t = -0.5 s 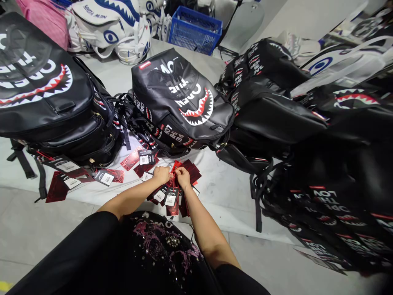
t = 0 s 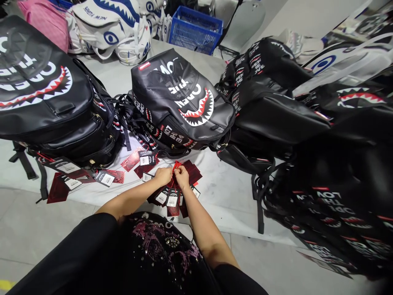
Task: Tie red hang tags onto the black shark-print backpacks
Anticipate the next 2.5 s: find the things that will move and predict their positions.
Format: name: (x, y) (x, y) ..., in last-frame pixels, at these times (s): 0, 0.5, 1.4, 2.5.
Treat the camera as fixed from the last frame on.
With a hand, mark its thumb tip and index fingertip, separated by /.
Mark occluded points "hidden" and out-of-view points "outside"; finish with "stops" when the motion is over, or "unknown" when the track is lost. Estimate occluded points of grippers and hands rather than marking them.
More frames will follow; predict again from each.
red hang tag with white label: hidden (164, 169) (148, 166) (153, 162)
left hand: (171, 174)/(170, 174) (159, 172)/(158, 173) (155, 146)/(158, 146) (159, 146)/(161, 147)
right hand: (176, 169)/(178, 171) (181, 166)/(182, 166) (167, 148)/(166, 143) (164, 146)/(162, 145)

